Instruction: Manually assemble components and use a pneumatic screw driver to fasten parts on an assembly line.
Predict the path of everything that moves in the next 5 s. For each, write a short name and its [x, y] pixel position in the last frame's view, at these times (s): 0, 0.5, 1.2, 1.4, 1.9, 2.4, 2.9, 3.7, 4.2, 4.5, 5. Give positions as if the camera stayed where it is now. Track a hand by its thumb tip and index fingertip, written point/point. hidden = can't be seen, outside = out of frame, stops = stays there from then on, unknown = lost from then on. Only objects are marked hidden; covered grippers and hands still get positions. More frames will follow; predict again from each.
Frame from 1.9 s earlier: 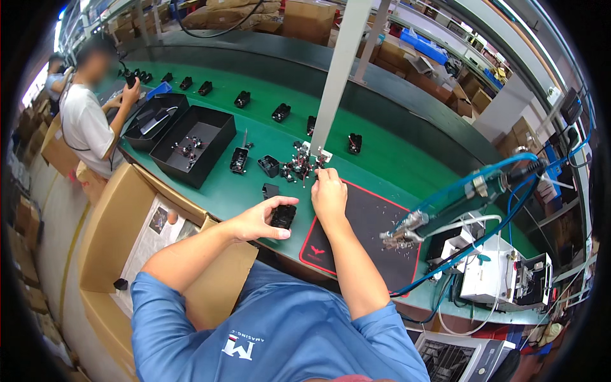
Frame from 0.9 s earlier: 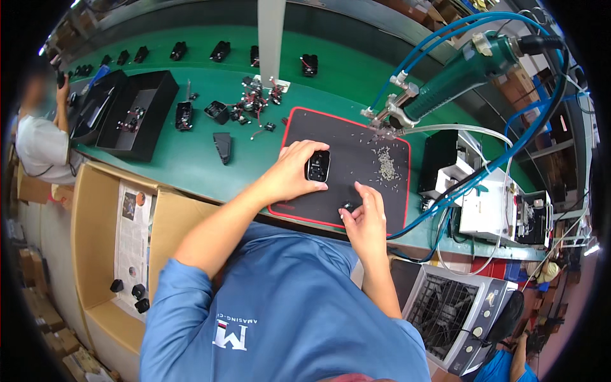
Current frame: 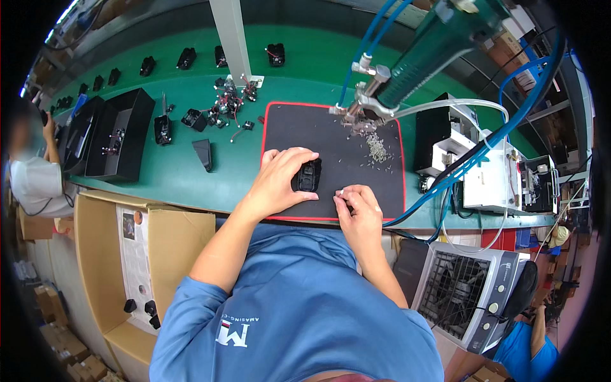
green pneumatic screwdriver: [434, 48] [434, 48] [434, 48] [434, 48] [437, 61] [391, 117] [388, 116] [381, 102] [375, 107] [371, 106] [496, 68]
black plastic housing: [307, 176] [309, 178] [309, 178] [307, 175] [307, 173] [304, 173] [305, 173] [306, 177] [305, 178] [305, 178] [304, 149]
small wired circuit board: [342, 198] [317, 188] [314, 181] [308, 179] [310, 178] hidden hidden hidden hidden hidden [305, 152]
left hand: [314, 200]/[315, 155] [313, 200]/[319, 159] [312, 198]/[319, 162] [316, 197]/[312, 164] [315, 196]/[306, 175] [318, 196]/[306, 179] [318, 196]/[306, 179] [317, 199]/[310, 156] [317, 198]/[310, 156] [316, 200]/[310, 157] [313, 167]/[311, 125]
right hand: [339, 199]/[342, 195] [320, 193]/[324, 189] [316, 191]/[316, 182] [350, 181]/[370, 156] [472, 61]/[399, 30] [425, 155]/[347, 96] [423, 156]/[349, 97] [425, 140]/[342, 84] [416, 149]/[337, 92] [406, 150]/[334, 94] [511, 111]/[444, 42]

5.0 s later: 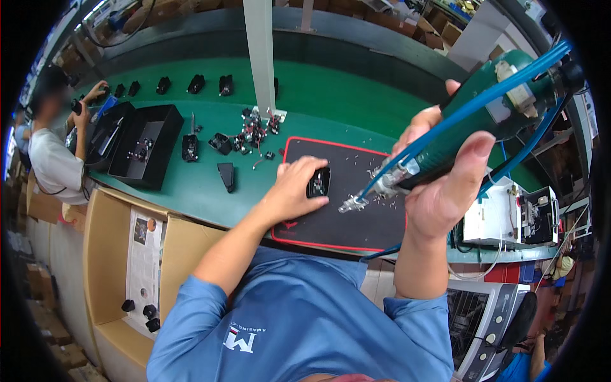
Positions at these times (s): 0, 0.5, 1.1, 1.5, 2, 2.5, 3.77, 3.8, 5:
green pneumatic screwdriver: [473, 117] [443, 142] [454, 113] [454, 113] [454, 113] [454, 113] [454, 113] [454, 113] [424, 121]
black plastic housing: [318, 182] [311, 99] [290, 92] stops
black plastic housing: [226, 176] [226, 178] [226, 180] [230, 172] [300, 196] [323, 216] [317, 214] [318, 213] [314, 204]
small wired circuit board: hidden hidden hidden [307, 214] [337, 218] [339, 228] [316, 219] [317, 218] [314, 208]
left hand: [324, 200]/[325, 161] [311, 110]/[314, 85] [228, 197]/[214, 158] [227, 183]/[220, 153] [280, 194]/[284, 164] [302, 232]/[313, 181] [315, 230]/[326, 199] [315, 229]/[325, 199] [322, 224]/[316, 200]
right hand: [489, 150]/[440, 94] [406, 177]/[446, 152] [262, 163]/[261, 160] [316, 218]/[314, 211] [332, 229]/[335, 222] [338, 236]/[340, 229] [318, 226]/[320, 224] [317, 225]/[319, 223] [472, 121]/[399, 87]

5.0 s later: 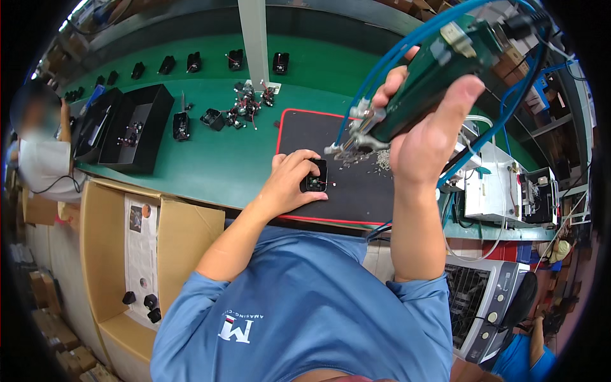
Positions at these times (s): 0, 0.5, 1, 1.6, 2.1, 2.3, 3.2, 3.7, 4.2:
green pneumatic screwdriver: [432, 84] [389, 118] [392, 121] [433, 103] [380, 110] [374, 111] [445, 112] [439, 51] [439, 51]
black plastic housing: [314, 176] [312, 177] [312, 176] [312, 178] [313, 181] [313, 181] [310, 69] [290, 64] [290, 64]
left hand: [322, 198]/[315, 173] [324, 198]/[316, 177] [323, 198]/[313, 180] [323, 200]/[314, 166] [324, 202]/[319, 160] [324, 202]/[318, 160] [311, 86]/[308, 58] [211, 118]/[232, 99] [203, 140]/[215, 113]
right hand: [482, 87]/[402, 52] [440, 153]/[354, 99] [439, 157]/[361, 100] [494, 143]/[376, 68] [427, 142]/[342, 94] [419, 144]/[339, 98] [407, 125]/[437, 97] [296, 159]/[297, 148] [227, 135]/[232, 127]

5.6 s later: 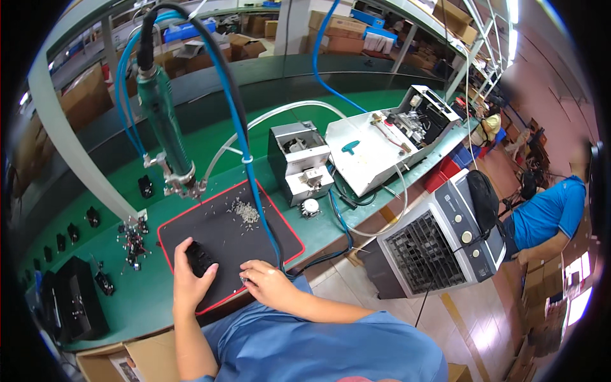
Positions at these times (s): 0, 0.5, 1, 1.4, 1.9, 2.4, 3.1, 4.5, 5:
green pneumatic screwdriver: [164, 122] [164, 122] [164, 122] [164, 122] [164, 122] [185, 159] [200, 191] [202, 192] [200, 196]
black plastic housing: [199, 259] [209, 267] [207, 270] [216, 273] [206, 268] [198, 266] stops
small wired circuit board: [243, 278] [250, 271] [225, 271] [225, 266] [225, 259] [215, 263] hidden hidden hidden
left hand: [212, 268]/[187, 237] [236, 278]/[220, 243] [233, 280]/[221, 246] [242, 278]/[227, 245] [238, 269]/[217, 241] [231, 270]/[213, 255] [234, 271]/[218, 263] [233, 271]/[217, 264] [233, 271]/[215, 257]
right hand: [247, 283]/[242, 274] [254, 276]/[249, 267] [232, 274]/[226, 267] [237, 271]/[234, 266] [232, 223]/[226, 198] [204, 136]/[170, 141] [220, 198]/[182, 188] [215, 204]/[179, 196] [215, 206]/[177, 199]

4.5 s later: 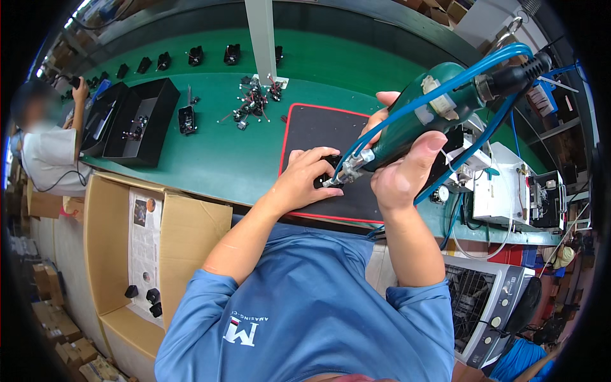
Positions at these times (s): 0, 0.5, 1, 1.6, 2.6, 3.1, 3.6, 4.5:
green pneumatic screwdriver: [415, 115] [408, 116] [404, 103] [399, 103] [447, 56] stops
black plastic housing: [328, 172] [329, 172] [329, 175] [328, 175] [320, 157] [320, 161] [315, 168] [336, 196]
metal tweezers: hidden hidden hidden hidden hidden [483, 239] [490, 252] [364, 240]
left hand: [337, 194]/[329, 177] [337, 193]/[332, 170] [337, 196]/[338, 159] [337, 197]/[339, 159] [318, 180]/[310, 135] [318, 180]/[311, 132] [322, 187]/[313, 137] [343, 218]/[326, 161]
right hand: [451, 145]/[379, 95] [450, 146]/[377, 97] [430, 122]/[370, 82] [420, 129]/[367, 90] [403, 177]/[459, 139] [488, 241]/[492, 242] [487, 259]/[490, 260] [346, 232]/[363, 227]

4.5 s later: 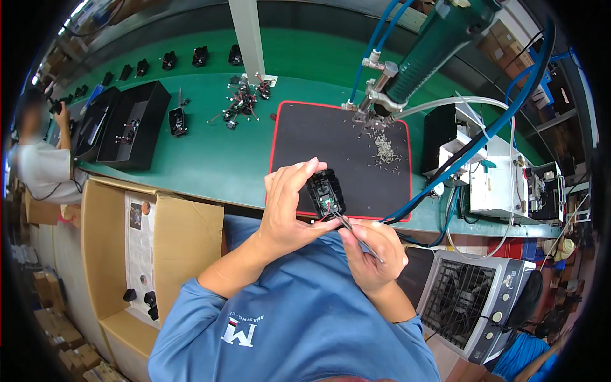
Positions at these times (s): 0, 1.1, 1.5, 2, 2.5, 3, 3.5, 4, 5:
black plastic housing: [326, 194] [312, 181] [275, 149] [318, 81] [295, 66] [268, 50] stops
small wired circuit board: [328, 203] [311, 187] hidden hidden hidden hidden hidden hidden hidden
small wired circuit board: hidden hidden hidden hidden hidden hidden [249, 101] [289, 192] [317, 184]
metal tweezers: [357, 238] [388, 187] [468, 257] hidden hidden hidden hidden hidden hidden
bunch of black plastic housings: [146, 301] [146, 301] [146, 301] [146, 301] [146, 301] [146, 301] [146, 301] [147, 298] [107, 216]
left hand: [336, 216]/[315, 158] [321, 202]/[299, 147] [284, 165]/[266, 119] [312, 94]/[321, 65] [283, 63]/[293, 46] [134, 267]/[124, 248] [161, 304]/[146, 298] [168, 287]/[154, 289] [143, 225]/[128, 224]
right hand: [339, 230]/[355, 225] [382, 179]/[389, 174] [462, 243]/[472, 242] [477, 235]/[481, 227] [483, 232]/[490, 221] [269, 171]/[267, 160] [248, 117]/[254, 107] [296, 195]/[293, 193] [311, 193]/[316, 179]

